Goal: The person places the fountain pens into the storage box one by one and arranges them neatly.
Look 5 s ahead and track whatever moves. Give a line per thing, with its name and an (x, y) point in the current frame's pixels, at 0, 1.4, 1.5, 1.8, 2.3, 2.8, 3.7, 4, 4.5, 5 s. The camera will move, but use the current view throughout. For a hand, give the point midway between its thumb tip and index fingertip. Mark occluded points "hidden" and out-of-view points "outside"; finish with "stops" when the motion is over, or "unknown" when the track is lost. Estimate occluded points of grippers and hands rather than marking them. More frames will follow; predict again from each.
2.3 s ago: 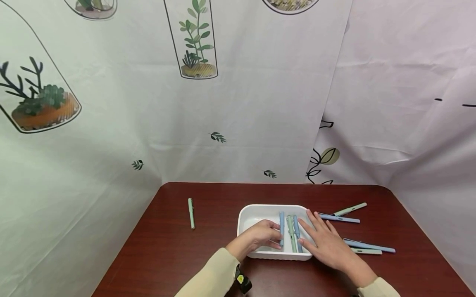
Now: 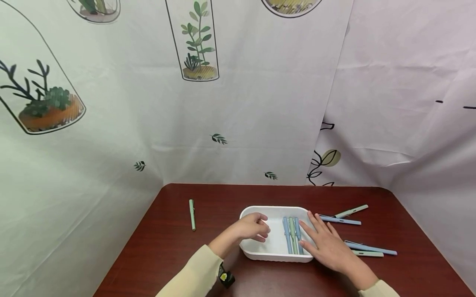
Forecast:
light green fountain pen: (192, 214) (192, 214) (192, 214) (192, 214) (192, 214) (192, 214) (192, 215) (192, 215) (193, 214) (203, 207)
left hand: (266, 228) (208, 206) (205, 205) (198, 203) (188, 202) (185, 206) (188, 215) (190, 221) (189, 220) (197, 210)

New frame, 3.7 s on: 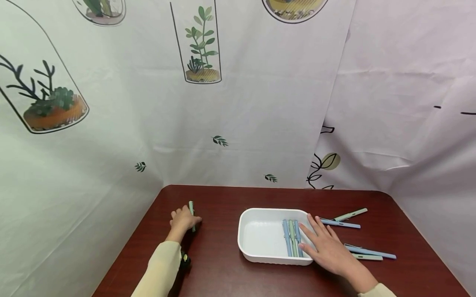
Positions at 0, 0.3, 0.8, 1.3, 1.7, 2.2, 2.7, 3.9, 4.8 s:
light green fountain pen: (192, 216) (193, 216) (194, 216) (203, 208) (214, 206) (234, 213) (246, 214) (266, 225) (274, 231)
left hand: (188, 216) (190, 223) (189, 222) (198, 211) (209, 208) (230, 216) (243, 219) (265, 233) (272, 239)

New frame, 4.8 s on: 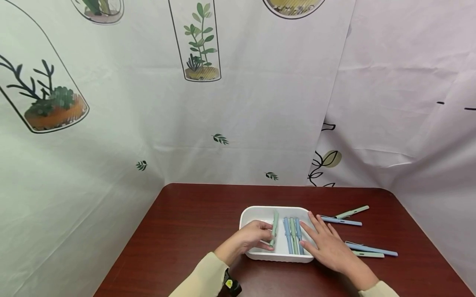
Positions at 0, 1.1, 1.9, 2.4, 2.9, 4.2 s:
left hand: (272, 237) (278, 242) (281, 245) (273, 235) (264, 227) (251, 222)

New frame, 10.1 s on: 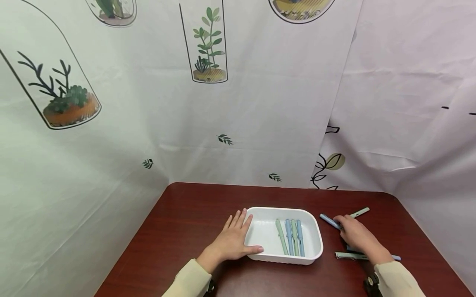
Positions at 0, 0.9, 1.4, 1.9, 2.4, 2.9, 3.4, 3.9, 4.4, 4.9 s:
light blue fountain pen: (338, 227) (345, 217) (341, 218) (328, 221) (311, 224) (303, 226) (293, 224) (287, 223) (280, 222) (274, 224)
right hand: (338, 229) (345, 218) (341, 219) (328, 223) (312, 230) (301, 226) (292, 227) (285, 225) (278, 224) (271, 225)

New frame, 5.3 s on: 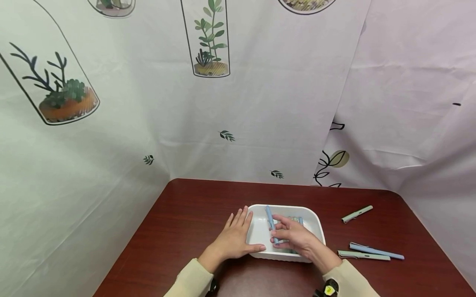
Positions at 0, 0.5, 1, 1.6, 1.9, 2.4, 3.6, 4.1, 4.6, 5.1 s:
light blue fountain pen: (271, 225) (267, 226) (262, 229) (258, 231) stops
right hand: (269, 226) (264, 229) (259, 232) (255, 235) (253, 237) (254, 239) (268, 235) (286, 232) (315, 234) (336, 236)

